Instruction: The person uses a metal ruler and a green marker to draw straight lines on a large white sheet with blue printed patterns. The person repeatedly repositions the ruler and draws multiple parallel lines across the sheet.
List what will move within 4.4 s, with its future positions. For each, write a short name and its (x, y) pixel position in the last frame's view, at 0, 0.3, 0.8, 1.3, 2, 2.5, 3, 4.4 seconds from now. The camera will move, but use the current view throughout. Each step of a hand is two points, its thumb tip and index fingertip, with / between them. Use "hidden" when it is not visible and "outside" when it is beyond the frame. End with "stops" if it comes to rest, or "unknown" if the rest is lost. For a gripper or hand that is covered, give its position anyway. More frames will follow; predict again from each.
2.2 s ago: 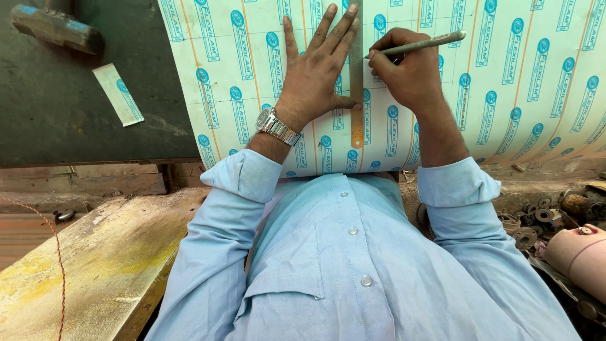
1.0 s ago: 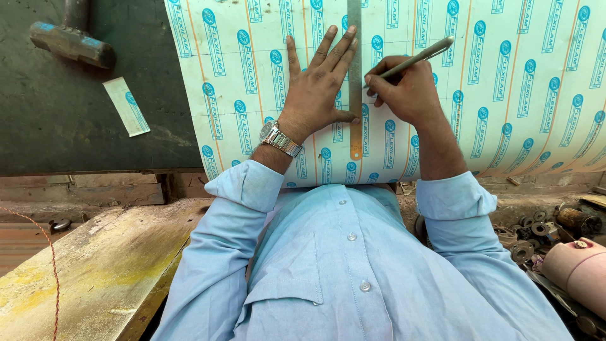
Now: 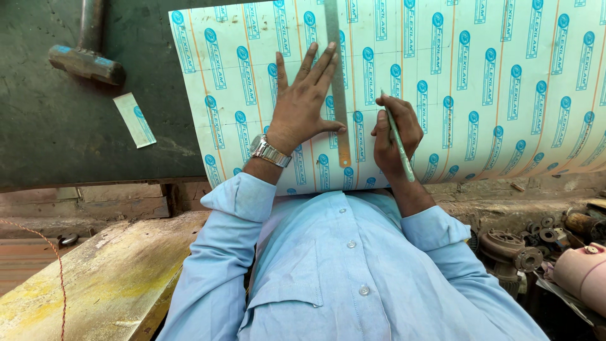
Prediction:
metal ruler: (337, 80) (330, 82) (326, 79) (328, 76) (327, 79) (330, 85) (331, 92) (332, 94)
green marker pen: (397, 136) (403, 132) (401, 132) (395, 152) (387, 145) (378, 156) (382, 153) (359, 146)
left hand: (343, 139)/(334, 57) (340, 141)/(328, 59) (334, 140)/(323, 61) (332, 133)/(323, 50) (329, 136)/(323, 49) (333, 133)/(326, 54) (334, 131)/(324, 57) (333, 130)/(326, 59)
right hand: (384, 109)/(382, 95) (391, 106)/(388, 95) (395, 107)/(396, 95) (388, 122)/(393, 112) (380, 119)/(381, 109) (368, 121)/(372, 110) (363, 121)/(367, 114) (342, 118)/(347, 117)

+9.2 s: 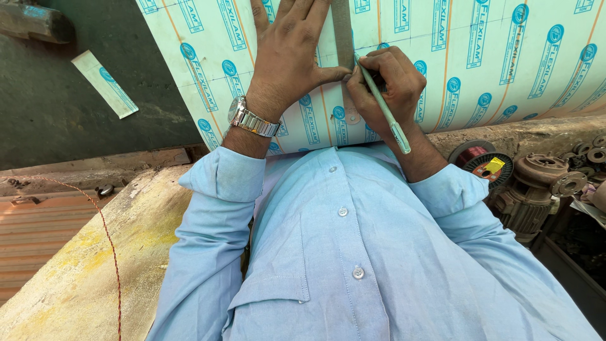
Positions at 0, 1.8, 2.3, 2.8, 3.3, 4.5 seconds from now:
metal ruler: (343, 33) (333, 29) (330, 25) (328, 11) (323, 4) (323, 10)
green marker pen: (382, 102) (371, 12) (378, 22) (384, 32) (390, 41) (392, 31)
left hand: (348, 77)/outside (339, 81)/outside (340, 87)/outside stops
right hand: (357, 65)/(365, 65) outside unknown

